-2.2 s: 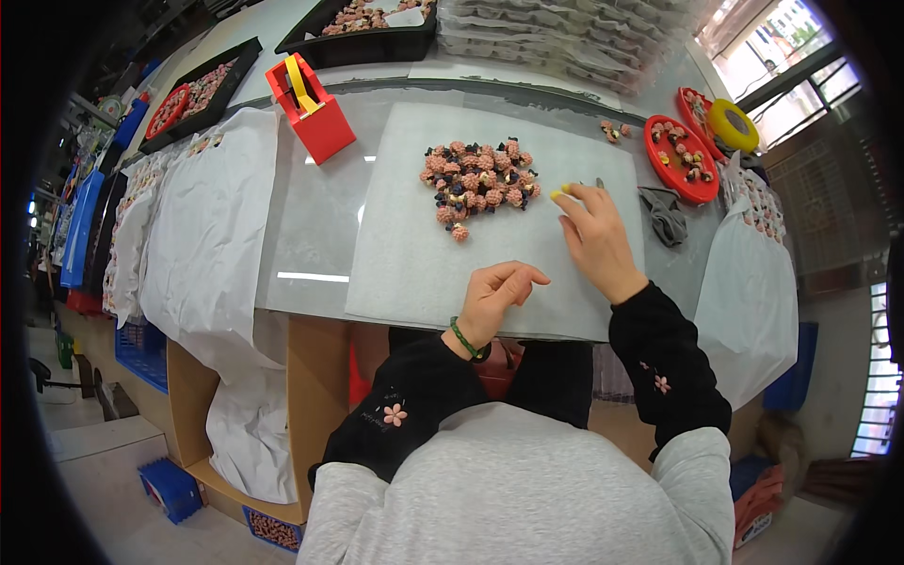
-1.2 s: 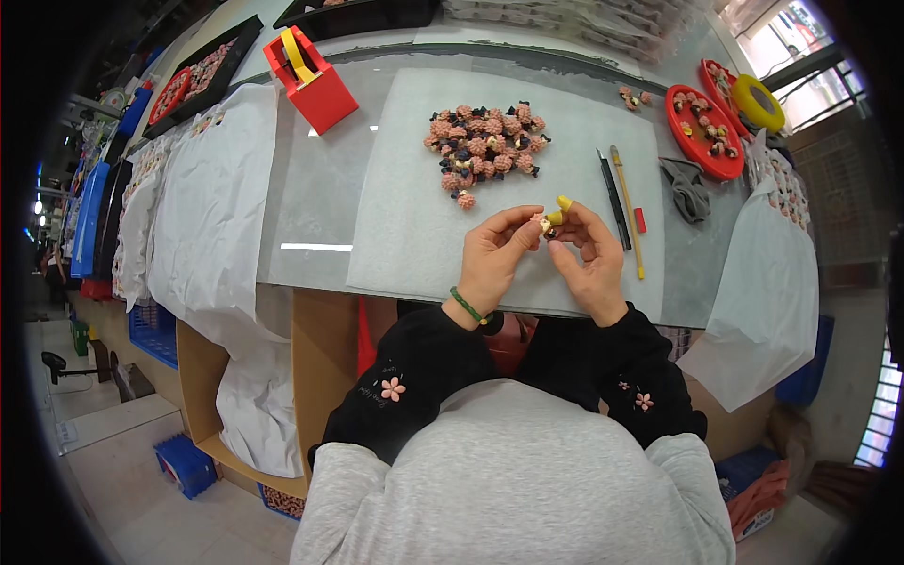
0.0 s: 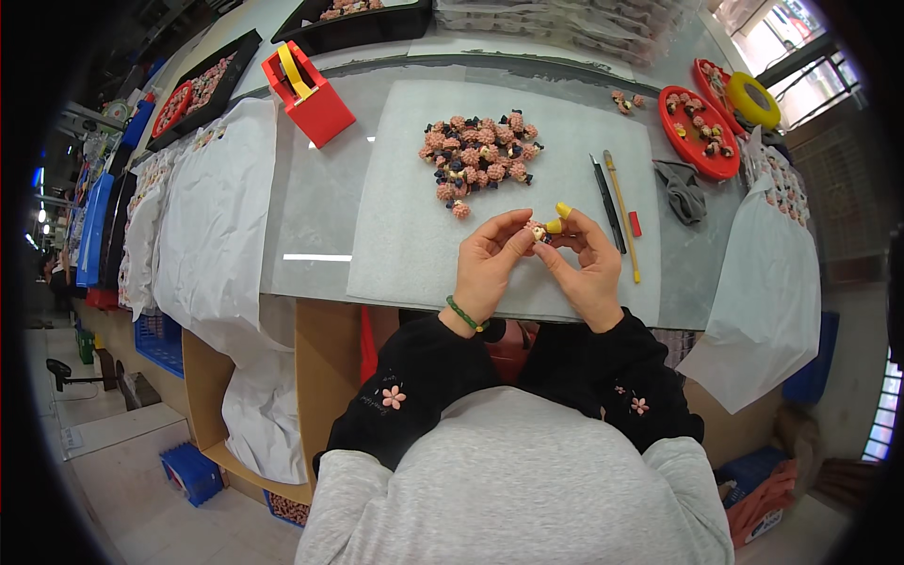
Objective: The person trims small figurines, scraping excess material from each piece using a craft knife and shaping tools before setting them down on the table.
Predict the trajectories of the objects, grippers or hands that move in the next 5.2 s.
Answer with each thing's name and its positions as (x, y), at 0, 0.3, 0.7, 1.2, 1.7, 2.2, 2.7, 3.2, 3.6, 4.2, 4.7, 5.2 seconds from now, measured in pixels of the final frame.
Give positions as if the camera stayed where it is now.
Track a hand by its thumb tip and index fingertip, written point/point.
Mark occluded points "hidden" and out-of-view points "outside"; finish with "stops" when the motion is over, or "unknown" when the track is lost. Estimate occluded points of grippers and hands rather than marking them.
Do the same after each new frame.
wooden stick tool with yellow ends: (621, 218) (621, 218) (621, 218) (621, 218) (621, 218) (621, 218) (621, 218) (636, 210) (680, 260) (631, 188) (631, 194) (631, 217)
left hand: (528, 233)/(530, 212) (534, 245)/(532, 222) (531, 247)/(531, 220) (534, 250)/(533, 226) (530, 240)/(528, 225) (529, 238)/(529, 226) (526, 236)/(529, 220) (523, 235)/(530, 214) (528, 237)/(538, 222) (534, 239)/(541, 228) stops
right hand: (542, 249)/(561, 209) (555, 248)/(560, 219) (553, 243)/(553, 220) (566, 244)/(564, 224) (567, 240)/(567, 214) (562, 243)/(565, 214) (633, 188)/(635, 169) (637, 180)/(638, 162) (636, 215)/(629, 195) (579, 206)/(570, 216) (584, 212)/(577, 220) (580, 225)/(575, 230)

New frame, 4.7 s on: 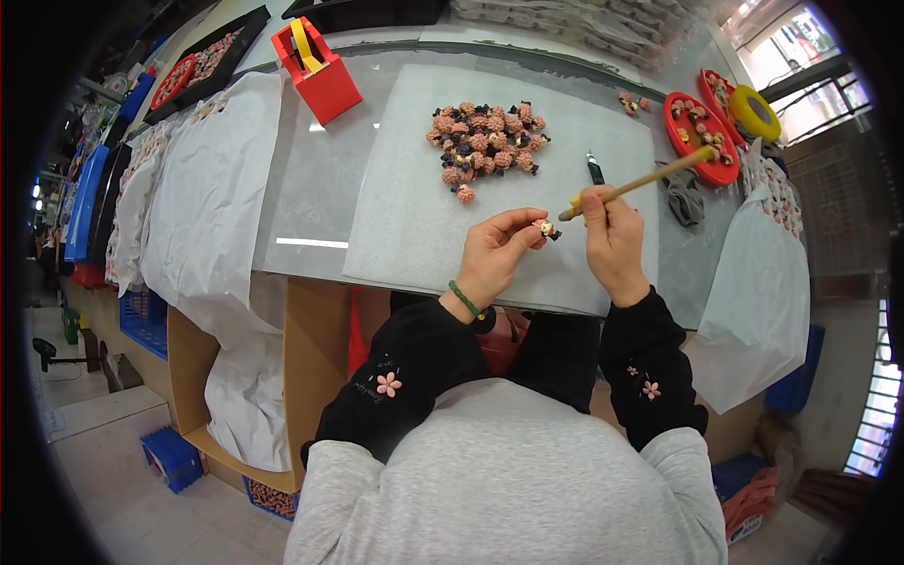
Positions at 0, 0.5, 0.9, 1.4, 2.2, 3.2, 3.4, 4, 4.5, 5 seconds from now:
small pink-haired figurine: (548, 230) (553, 229) (552, 226) (525, 226) (547, 224) (542, 230) (541, 228) stops
wooden stick tool with yellow ends: (637, 184) (634, 206) (613, 251) (626, 268) (667, 245) (653, 237) (656, 240) (655, 229) (655, 227) (632, 234)
left hand: (538, 230)/(545, 215) (539, 232)/(546, 217) (540, 227)/(547, 210) (520, 227)/(525, 213) (537, 221)/(540, 202) (534, 226)/(543, 210) (543, 241)/(541, 209) (547, 251)/(541, 214) (547, 250)/(542, 213) (540, 249)/(537, 212)
right hand: (590, 198)/(581, 206) (585, 212)/(579, 217) (576, 228)/(571, 232) (577, 229)/(575, 226) (624, 224)/(599, 230) (615, 221)/(596, 220) (618, 225)/(596, 224) (615, 220)/(592, 222) (602, 218)/(587, 220) (591, 223)/(575, 226)

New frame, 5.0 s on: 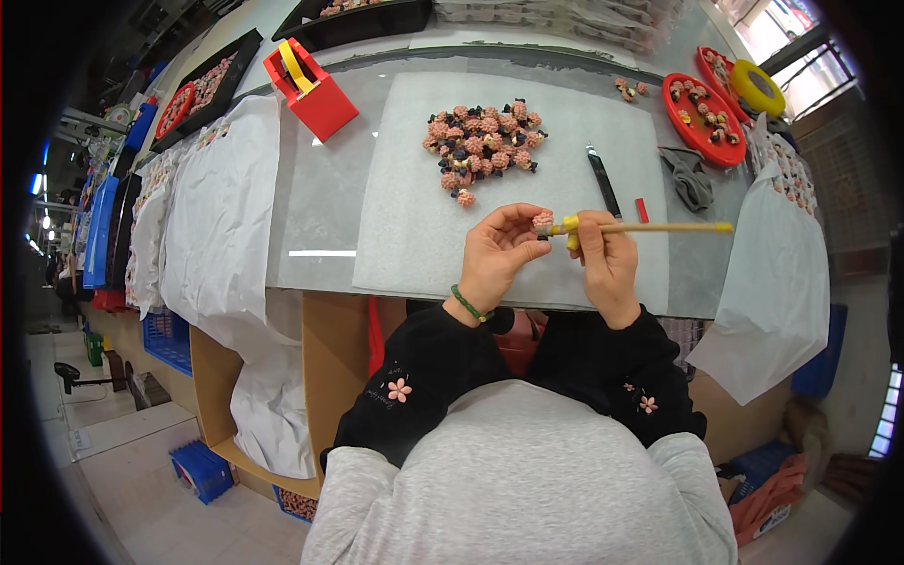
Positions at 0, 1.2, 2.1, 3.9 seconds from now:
wooden stick tool with yellow ends: (634, 227) (642, 202) (650, 197) (650, 197)
small red sanding piece: (641, 210) (641, 210) hidden (607, 221)
right hand: (592, 219)/(577, 224) (645, 176)/(633, 159) (613, 193)/(613, 170) (618, 239)/(610, 192)

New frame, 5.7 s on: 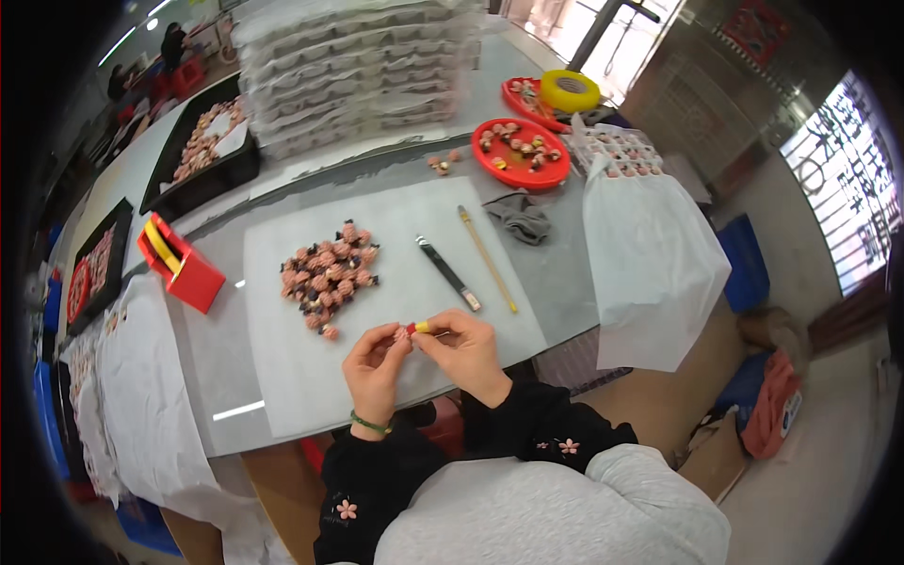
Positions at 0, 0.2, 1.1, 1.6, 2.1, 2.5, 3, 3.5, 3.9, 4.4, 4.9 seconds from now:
small pink-haired figurine: (401, 335) (409, 328) (420, 333) (419, 331) (422, 332) (417, 337) (420, 332) (412, 339) (409, 318) (410, 322) (412, 327)
small red sanding piece: (411, 329) (419, 321) (422, 324) (422, 322) (425, 323) (422, 327) (424, 324) (417, 330) (435, 321) (416, 326) (418, 329)
right hand: (426, 335)/(430, 327) (427, 328)/(430, 321) (431, 331)/(434, 323) (430, 327)/(435, 319) (431, 328)/(436, 322) (425, 330)/(430, 324) (430, 331)/(435, 326) (424, 334)/(428, 326) (444, 326)/(446, 315) (429, 330)/(433, 318) (430, 329)/(433, 318)

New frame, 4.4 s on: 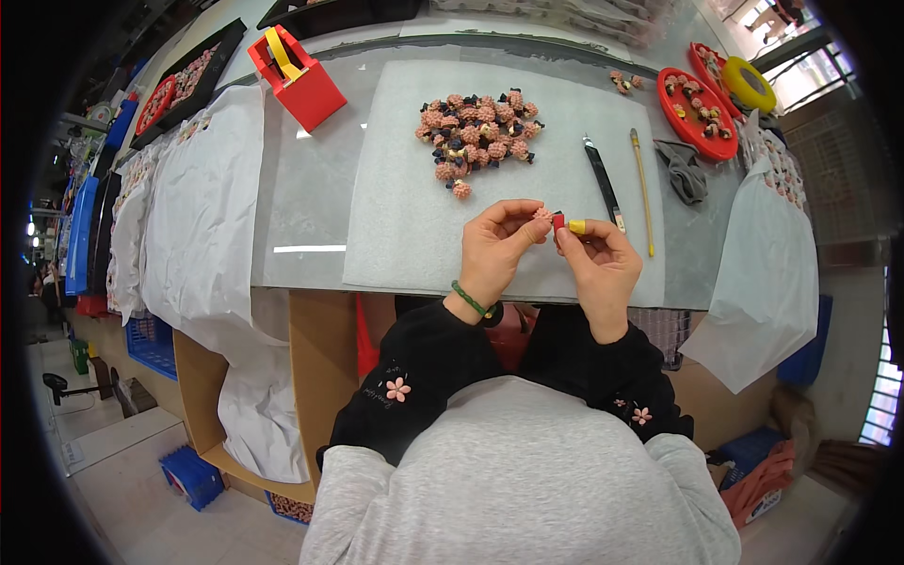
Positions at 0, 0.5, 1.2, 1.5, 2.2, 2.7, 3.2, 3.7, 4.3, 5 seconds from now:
black craft knife: (605, 184) (605, 184) (605, 184) (605, 184) (605, 184) (605, 184) (601, 175) (600, 191) (632, 221) (628, 215)
small red sanding piece: (558, 222) (557, 226) (558, 227) (559, 227) (557, 224) (614, 182) (618, 178) stops
right hand: (565, 233)/(573, 222) (564, 232)/(571, 222) (564, 233)/(572, 225) (564, 232)/(573, 224) (559, 230)/(568, 223) (615, 194)/(621, 186) (596, 180)/(604, 161) (610, 201)/(606, 176) (588, 224)/(591, 203) (579, 226)/(587, 203)

